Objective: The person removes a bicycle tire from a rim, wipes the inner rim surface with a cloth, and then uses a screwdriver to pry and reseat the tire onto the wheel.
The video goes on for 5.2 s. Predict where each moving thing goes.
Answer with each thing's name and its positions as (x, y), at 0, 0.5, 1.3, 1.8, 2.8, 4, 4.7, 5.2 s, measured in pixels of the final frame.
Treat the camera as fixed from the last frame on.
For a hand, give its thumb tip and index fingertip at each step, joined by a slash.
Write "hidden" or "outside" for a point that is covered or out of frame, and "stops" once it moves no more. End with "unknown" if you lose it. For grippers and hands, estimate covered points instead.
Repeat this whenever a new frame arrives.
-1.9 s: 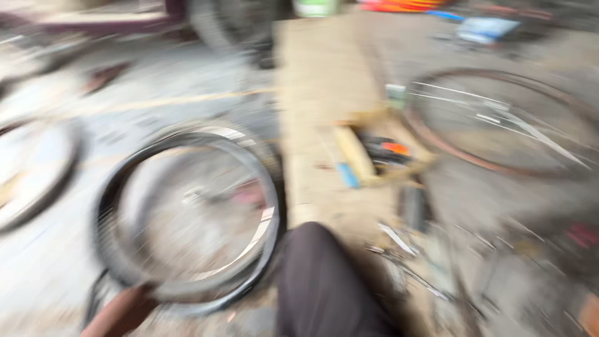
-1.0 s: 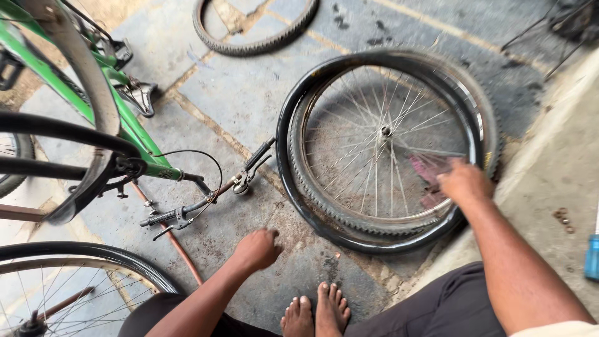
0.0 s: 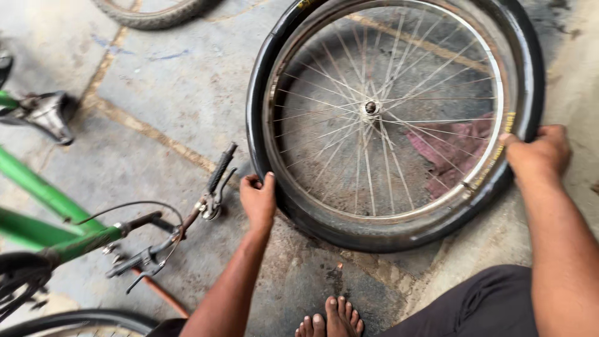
spoked bicycle wheel with tire and black inner tube: (384, 110) (352, 115) (353, 124) (363, 113) (356, 115) (357, 108) (359, 128) (324, 150)
left hand: (269, 174)/(258, 180) (256, 176)/(242, 178) (227, 208)/(219, 204) outside outside outside (76, 283)/(72, 287) (165, 225)/(163, 216)
right hand: (504, 140)/(534, 135) (466, 134)/(487, 139) (354, 258)/(378, 253) (313, 304)/(329, 301) (374, 223)/(385, 215) (385, 160)/(391, 143) (348, 143)/(369, 121) (311, 164)/(335, 142)

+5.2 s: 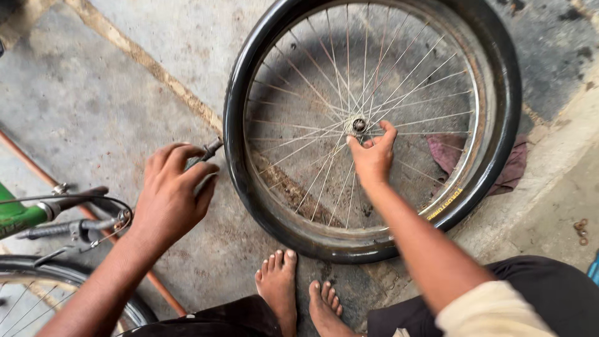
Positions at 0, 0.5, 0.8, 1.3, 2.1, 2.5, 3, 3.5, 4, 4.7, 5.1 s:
spoked bicycle wheel with tire and black inner tube: (365, 126) (368, 122) (367, 126) (373, 122) (387, 110) (372, 116) (375, 113) (373, 110) (373, 108) (367, 100) (365, 92)
maroon cloth rag: (479, 163) (479, 163) (479, 163) (479, 163) (479, 163) (479, 163) (479, 163) (485, 167) outside outside outside
thin metal spoke wire: hidden hidden hidden hidden hidden hidden hidden (525, 126) (525, 126) (530, 109) outside
left hand: (207, 178)/(206, 167) (245, 166)/(228, 141) (248, 172)/(221, 171) (264, 177)/(238, 184) (402, 242)/(397, 217) (386, 237)/(396, 215) (387, 235)/(397, 213) (387, 233)/(395, 210) (389, 230)/(393, 210) (384, 221)/(390, 203) (387, 218)/(392, 199)
right hand: (350, 139)/(381, 122) (492, 143)/(532, 135) (505, 138)/(528, 129) (511, 121)/(539, 96) (428, 199)/(439, 193) (424, 199)/(423, 195) (488, 140)/(485, 141) (519, 148)/(518, 144) outside (510, 118)/(507, 116) outside

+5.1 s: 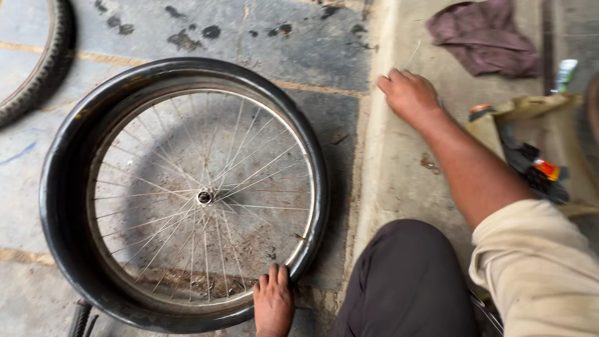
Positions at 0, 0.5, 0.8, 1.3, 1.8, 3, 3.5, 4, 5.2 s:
spoked bicycle wheel with tire and black inner tube: (197, 197) (199, 207) (219, 212) (222, 213) (209, 220) (212, 211) stops
thin metal spoke wire: (411, 58) (453, 115) stops
small metal valve pin: hidden hidden hidden hidden (295, 284) (270, 302) stops
left hand: (286, 288)/(281, 265) (295, 283)/(285, 267) (308, 293)/(291, 257) (311, 297)/(296, 269) (286, 301)/(286, 288) (270, 314)/(269, 304) (269, 318)/(266, 305) stops
right hand: (392, 91)/(388, 86) (474, 188)/(477, 185) (460, 197)/(457, 197) (421, 179)/(422, 176) (300, 250)/(304, 237) (277, 281)/(286, 269) (281, 287)/(279, 282) (278, 289)/(284, 274) (277, 272)/(280, 271)

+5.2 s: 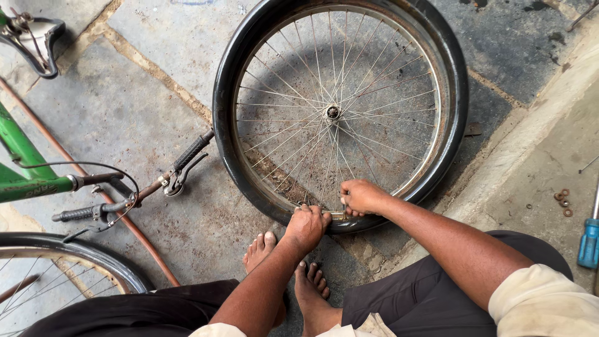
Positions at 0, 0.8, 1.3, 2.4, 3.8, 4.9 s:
spoked bicycle wheel with tire and black inner tube: (335, 112) (329, 107) (341, 107) (373, 119) stops
small metal valve pin: (344, 205) (435, 134) (548, 211) (561, 208) stops
small steel spanner: hidden hidden hidden (588, 319) (558, 303) (526, 238)
left hand: (317, 228)/(320, 216) (322, 229)/(321, 208) (338, 234)/(322, 210) (457, 252)/(442, 224) (292, 206)/(287, 198) (271, 199)/(262, 168)
right hand: (343, 198)/(345, 200) (436, 139)/(438, 134) (557, 207)/(554, 211) outside (571, 321)/(583, 321) outside

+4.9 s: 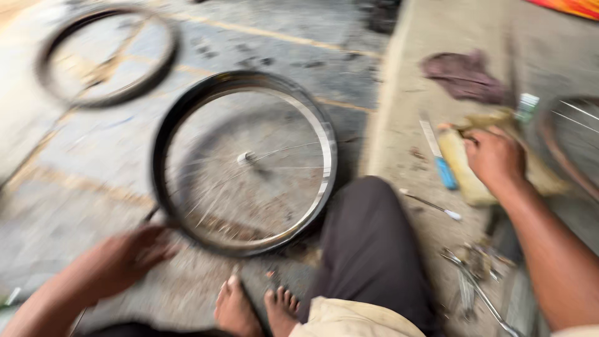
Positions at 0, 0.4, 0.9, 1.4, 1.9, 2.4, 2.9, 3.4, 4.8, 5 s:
spoked bicycle wheel with tire and black inner tube: (244, 161) (244, 161) (246, 165) (235, 170) stops
left hand: (175, 252)/(165, 233) (243, 259)/(239, 247) (264, 263)/(262, 248) (259, 268)/(255, 247) (264, 273)/(256, 257) (257, 262)/(252, 242) (258, 263)/(256, 251) (275, 273)/(269, 262) (284, 272)/(269, 266) (284, 275)/(270, 266)
right hand: (465, 140)/(468, 136) (331, 177)/(317, 172) (317, 226)/(306, 223) (311, 235)/(295, 223) (305, 230)/(298, 222) (308, 237)/(293, 222) (306, 235)/(295, 223) (312, 235)/(304, 233) (293, 254)/(283, 246) (294, 255)/(286, 249)

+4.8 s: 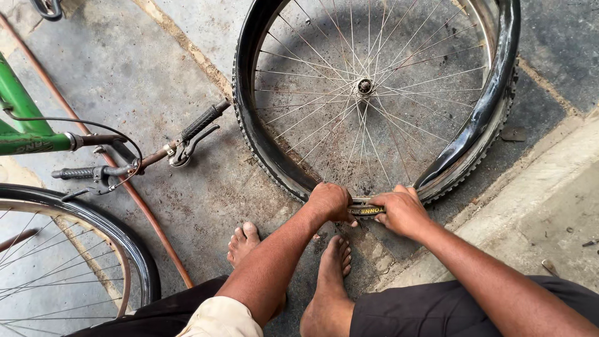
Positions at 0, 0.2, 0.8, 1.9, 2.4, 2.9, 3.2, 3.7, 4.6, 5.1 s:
left hand: (355, 229)/(340, 209) (353, 231)/(341, 210) (357, 217)/(356, 211) (360, 219)/(357, 208) (357, 216)/(354, 205) (358, 218)/(356, 204) (359, 217)/(356, 207) (358, 214)/(357, 201) (358, 216)/(355, 194) (358, 216)/(354, 196)
right hand: (376, 219)/(369, 202) (375, 218)/(369, 205) (373, 220)/(372, 209) (373, 218)/(371, 209) (370, 217)/(367, 209) (372, 216)/(369, 204) (373, 217)/(371, 207) (369, 217)/(371, 201) (367, 221)/(365, 187) (366, 218)/(363, 194)

